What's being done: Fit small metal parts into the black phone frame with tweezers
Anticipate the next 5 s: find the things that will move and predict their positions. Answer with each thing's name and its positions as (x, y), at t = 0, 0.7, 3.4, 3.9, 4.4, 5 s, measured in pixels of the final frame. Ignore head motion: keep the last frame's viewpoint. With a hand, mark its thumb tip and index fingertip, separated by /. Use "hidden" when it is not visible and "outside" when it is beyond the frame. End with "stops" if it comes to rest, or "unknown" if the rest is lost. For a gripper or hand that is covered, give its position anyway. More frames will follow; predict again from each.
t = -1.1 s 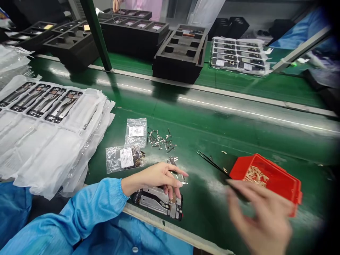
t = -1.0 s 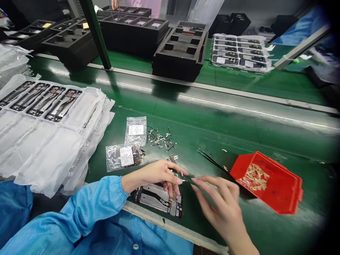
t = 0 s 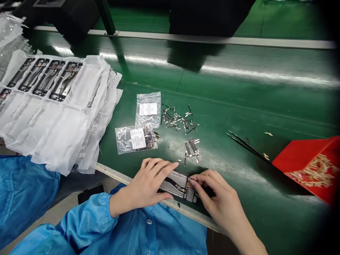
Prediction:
black phone frame: (177, 186) (185, 193) hidden hidden outside outside
black phone frame: (66, 81) (66, 81) (52, 81) (49, 80) (154, 124) (168, 90)
left hand: (175, 201)/(178, 164) (179, 203)/(182, 179) (66, 88)/(56, 84) (58, 80)/(50, 77) (133, 120)/(142, 119) (166, 61)/(151, 66)

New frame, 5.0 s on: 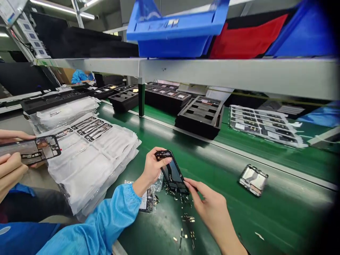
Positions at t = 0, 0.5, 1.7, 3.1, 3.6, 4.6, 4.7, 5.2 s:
black phone frame: (172, 171) (171, 173) (166, 169) (175, 174) (178, 175) outside stops
black tweezers: hidden (231, 239) (231, 239) hidden hidden outside outside outside
left hand: (172, 159)/(164, 153) (174, 162)/(166, 159) (165, 154)/(157, 152) (174, 161)/(170, 153) (177, 169)/(173, 158) outside/(172, 250) outside/(173, 254) (166, 251)/outside
right hand: (189, 185)/(183, 182) (186, 183)/(184, 182) (180, 181)/(181, 177) (192, 179)/(192, 182) (195, 177)/(196, 180) outside outside outside

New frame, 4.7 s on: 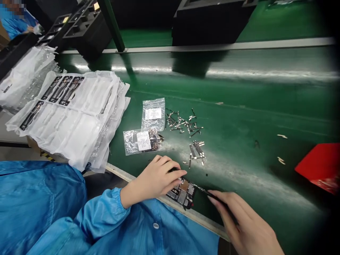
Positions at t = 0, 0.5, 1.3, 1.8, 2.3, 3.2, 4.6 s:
black phone frame: (176, 189) (177, 189) (175, 187) (175, 187) (176, 187) (172, 185) (171, 182)
black tweezers: (218, 200) (210, 201) (203, 203) (201, 202) (201, 202) (195, 200) (191, 189)
left hand: (181, 181)/(185, 174) (178, 174)/(178, 177) (175, 174)/(171, 167) (168, 170)/(167, 172) (168, 170)/(167, 172) (165, 167)/(168, 169) (162, 194)/(167, 168)
right hand: (212, 205)/(207, 196) (201, 197)/(203, 195) (196, 196)/(198, 195) (195, 200)/(196, 196) (194, 200)/(196, 196) (190, 196)/(195, 202) (190, 190)/(194, 199)

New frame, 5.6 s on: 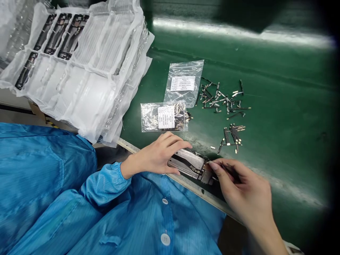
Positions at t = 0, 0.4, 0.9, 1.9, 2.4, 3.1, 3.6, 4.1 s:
black phone frame: (191, 166) (191, 165) (194, 165) (203, 177) stops
black tweezers: (232, 172) (233, 166) (280, 125) outside stops
small black flex strip with metal contacts: hidden hidden hidden (226, 147) (287, 116) (260, 128) (268, 149) (275, 171)
left hand: (187, 177)/(192, 149) (186, 177)/(192, 151) (184, 178)/(189, 154) (232, 154)/(227, 145) (292, 121)/(292, 118) (268, 122)/(302, 92) (292, 141)/(312, 128) (279, 174)/(270, 174)
right hand: (214, 165)/(213, 165) (212, 159)/(214, 162) (250, 117)/(248, 124) (236, 147)/(225, 143) (281, 125)/(283, 130) (262, 136)/(262, 131) (276, 144)/(276, 144) unknown

